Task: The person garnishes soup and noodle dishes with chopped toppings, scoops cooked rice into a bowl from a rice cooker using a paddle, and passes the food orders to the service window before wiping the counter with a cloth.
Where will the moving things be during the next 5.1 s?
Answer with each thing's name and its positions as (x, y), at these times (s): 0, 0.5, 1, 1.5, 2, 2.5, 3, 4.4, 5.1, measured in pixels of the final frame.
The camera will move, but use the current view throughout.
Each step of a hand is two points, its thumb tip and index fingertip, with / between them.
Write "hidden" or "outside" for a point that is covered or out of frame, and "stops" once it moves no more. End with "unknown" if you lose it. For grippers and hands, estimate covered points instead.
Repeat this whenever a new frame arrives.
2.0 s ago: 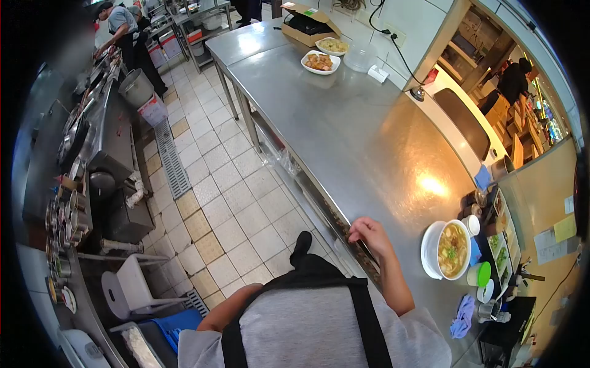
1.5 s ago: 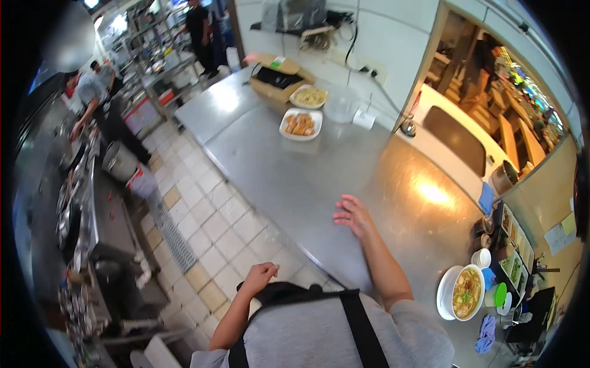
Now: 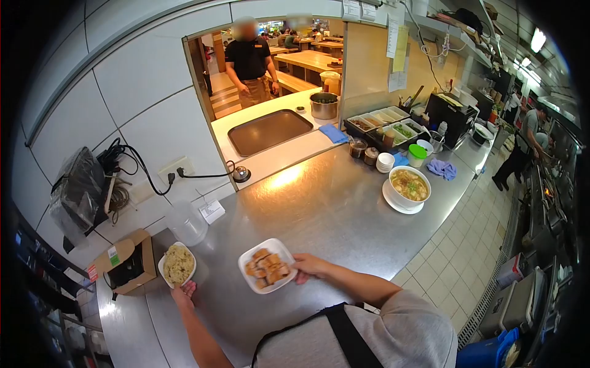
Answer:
white square dish of fried meat pieces: (267, 267) (346, 219) (347, 205) (347, 205) (347, 205) (347, 205) hidden hidden hidden
white dish of pale yellow food: (178, 265) (282, 300) (330, 265) (295, 250) (295, 250) hidden hidden hidden hidden
small white rice bowl: hidden hidden hidden hidden hidden hidden hidden (545, 318) (558, 267)
left hand: (176, 282)/(182, 279) (283, 324)/(277, 315) (339, 286)/(329, 279) (364, 320)/(361, 313) (404, 348)/(405, 348) (445, 276)/(443, 274) (517, 297)/(515, 297) unknown
right hand: (292, 266)/(285, 264) (372, 223)/(366, 227) (416, 222)/(420, 227) (439, 203)/(439, 196) (442, 209)/(440, 203) (507, 291)/(505, 292) (543, 323)/(542, 324) unknown

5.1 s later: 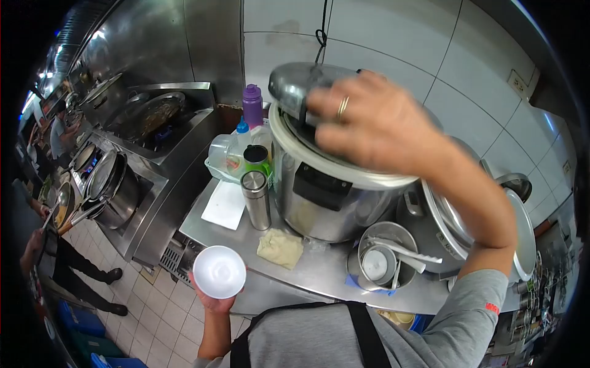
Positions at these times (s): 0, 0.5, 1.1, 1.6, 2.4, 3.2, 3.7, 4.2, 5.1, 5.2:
small white rice bowl: (219, 272) (219, 206) (238, 82) (294, 87) (282, 77) (279, 74) (292, 87) (277, 89) (270, 92) (270, 91)
hinged steel lid of the large rice cooker: (336, 99) hidden hidden (390, 72) stops
white plastic rice paddle: (396, 271) (396, 271) (396, 271) (396, 271) (396, 271) (412, 268) (421, 273) (324, 101) (330, 139) (322, 139)

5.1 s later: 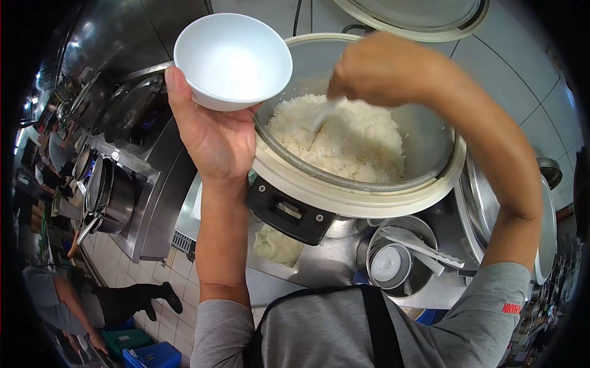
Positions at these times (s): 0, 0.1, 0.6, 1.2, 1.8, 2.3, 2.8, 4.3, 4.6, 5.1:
small white rice bowl: (233, 62) (232, 61) (231, 63) (233, 62) (235, 61) (239, 60) (281, 62) (283, 61) (280, 49) (261, 52)
white plastic rice paddle: (322, 118) (309, 121) (282, 116) (316, 142) (351, 100) (357, 163) (337, 14) (331, 17) outside (346, 31)
right hand: (352, 92)/(336, 97) (341, 97)/(325, 103) (315, 98)/(298, 103) (352, 120)/(331, 123) (388, 89)/(378, 83) (370, 160)/(386, 154) (381, 19)/(395, 31) (372, 34)/(375, 41) (381, 34)/(369, 20) (330, 133)/(332, 128)

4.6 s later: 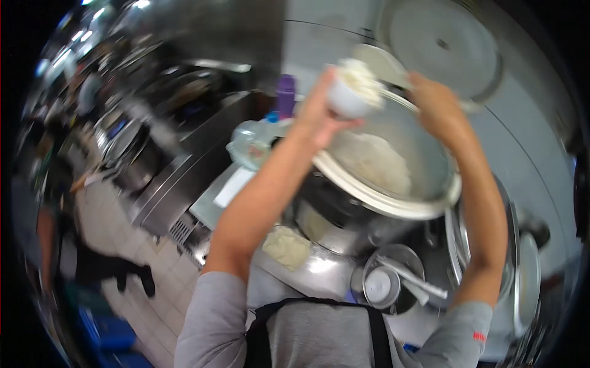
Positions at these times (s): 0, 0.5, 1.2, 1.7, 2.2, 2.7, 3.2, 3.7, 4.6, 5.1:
white plastic rice paddle: (383, 66) (395, 92) (408, 125) (366, 93) (369, 80) (367, 86) (398, 76) (386, 135) (394, 178) (413, 86)
left hand: (330, 69)/(343, 77) (321, 67)/(321, 77) (324, 68)/(332, 74) (338, 70)/(340, 79) (335, 68)/(352, 80) (332, 66)/(356, 78) (328, 68)/(353, 75) (323, 70)/(341, 72) stops
right hand: (414, 98)/(408, 87) (363, 159)/(365, 155) (424, 132)/(437, 141) (390, 121)/(387, 99) (407, 114)/(388, 86) (402, 124)/(390, 93) (411, 124)/(407, 99) (416, 140)/(411, 132) (423, 181)/(421, 171) (431, 113)/(427, 114)

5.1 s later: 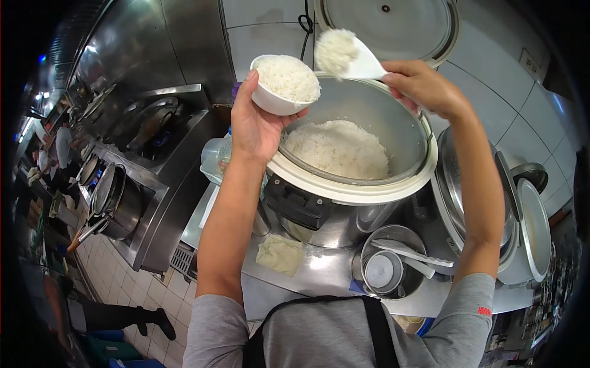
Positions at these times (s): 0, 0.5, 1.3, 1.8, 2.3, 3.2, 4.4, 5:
small white rice bowl: (284, 85) (299, 90) (279, 84) (289, 90) (295, 91) (192, 198) outside outside
hinged steel lid of the large rice cooker: (386, 17) (386, 17) (386, 17) (386, 17) (386, 17) (357, 48) (345, 114) (345, 114)
white plastic rice paddle: (358, 61) (316, 51) (309, 79) (308, 69) (483, 30) (458, 86) (397, 261) (413, 265)
left hand: (252, 71)/(279, 67) (268, 73)/(289, 69) (241, 75)/(276, 66) (248, 68)/(292, 68) (250, 75)/(289, 71) (153, 224)/(181, 181) outside unknown
right hand: (384, 85)/(381, 86) (365, 95)/(344, 60) (324, 127)/(321, 90) (354, 114)/(326, 85) (475, 35)/(475, 29) (457, 66)/(443, 33) (323, 322)/(331, 317) (335, 361)/(333, 357)

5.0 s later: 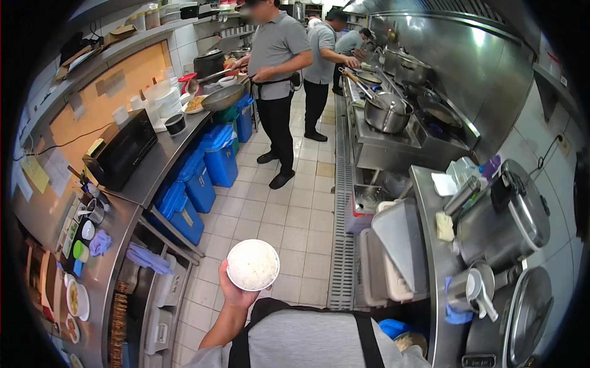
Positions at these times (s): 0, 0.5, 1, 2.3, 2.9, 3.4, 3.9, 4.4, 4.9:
small white rice bowl: (253, 265) (208, 312) (265, 364) outside outside outside outside outside outside
left hand: (220, 259)/(250, 246) (179, 307)/(208, 296) (232, 361)/(264, 346) outside outside outside outside outside outside
right hand: (349, 316)/(351, 314) (334, 337)/(336, 334) (341, 343)/(342, 336) (363, 351)/(364, 355) (432, 165)/(421, 132) (335, 331)/(335, 332) (376, 323)/(374, 323) (443, 184)/(434, 154) (369, 222)/(361, 219)

